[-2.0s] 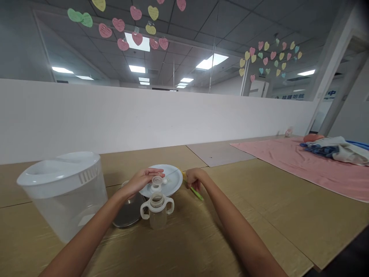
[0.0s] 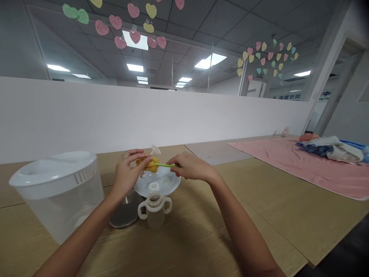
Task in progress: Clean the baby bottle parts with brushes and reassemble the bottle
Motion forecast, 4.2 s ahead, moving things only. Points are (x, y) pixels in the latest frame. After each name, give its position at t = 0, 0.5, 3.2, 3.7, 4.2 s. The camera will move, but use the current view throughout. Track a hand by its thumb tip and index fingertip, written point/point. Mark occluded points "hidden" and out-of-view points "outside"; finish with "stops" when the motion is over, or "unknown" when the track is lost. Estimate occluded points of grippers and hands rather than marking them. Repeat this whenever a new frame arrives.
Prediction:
yellow sponge brush with green handle: (160, 165) (160, 172) (169, 162) stops
silicone nipple with weighted straw: (155, 152) (151, 155) hidden (122, 208) (123, 212)
right hand: (174, 170)/(168, 173) (173, 175)/(168, 177) (180, 167)/(174, 165) stops

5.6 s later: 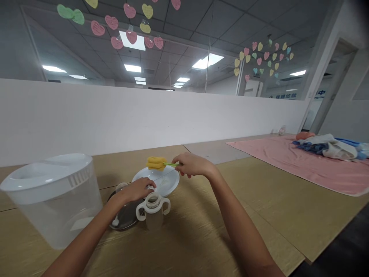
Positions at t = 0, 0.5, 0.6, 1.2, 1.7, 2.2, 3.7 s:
left hand: (152, 191)/(156, 189) (153, 192)/(154, 191) (154, 191)/(155, 185) (162, 189)/(165, 184) (165, 188)/(170, 183) (161, 182)/(162, 178) (155, 184)/(156, 181)

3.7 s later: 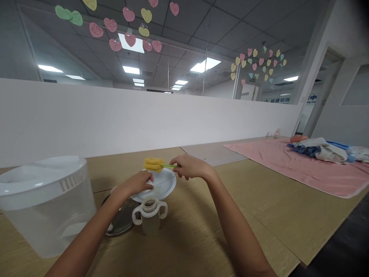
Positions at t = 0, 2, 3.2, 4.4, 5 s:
yellow sponge brush with green handle: (164, 165) (164, 165) (165, 164) (167, 158) (164, 158)
clear dome bottle cap: (115, 191) (115, 191) hidden (143, 157) (143, 156)
right hand: (176, 170)/(170, 169) (175, 171)/(170, 169) (176, 170)/(170, 169) (180, 162)/(172, 161) (178, 164)/(170, 161)

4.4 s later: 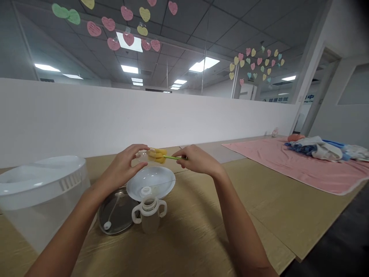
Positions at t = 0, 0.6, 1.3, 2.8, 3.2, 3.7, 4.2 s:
clear dome bottle cap: (143, 156) (143, 155) (146, 154) (147, 150) (123, 177) hidden hidden
left hand: (149, 161)/(150, 150) (148, 154)/(150, 145) (155, 159)/(156, 148) (151, 153)/(143, 138) (125, 180)/(127, 170) (112, 201)/(120, 190) (114, 205)/(119, 197)
right hand: (180, 161)/(172, 161) (178, 163)/(170, 160) (176, 161)/(169, 158) (177, 162)/(177, 168) (179, 158)/(176, 163) stops

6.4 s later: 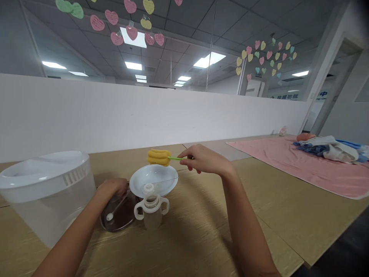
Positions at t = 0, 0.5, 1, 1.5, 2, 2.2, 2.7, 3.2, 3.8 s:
thin wire straw brush: (163, 181) (163, 181) (163, 181) (163, 181) (163, 181) (163, 182) (164, 185) (160, 189) (162, 188)

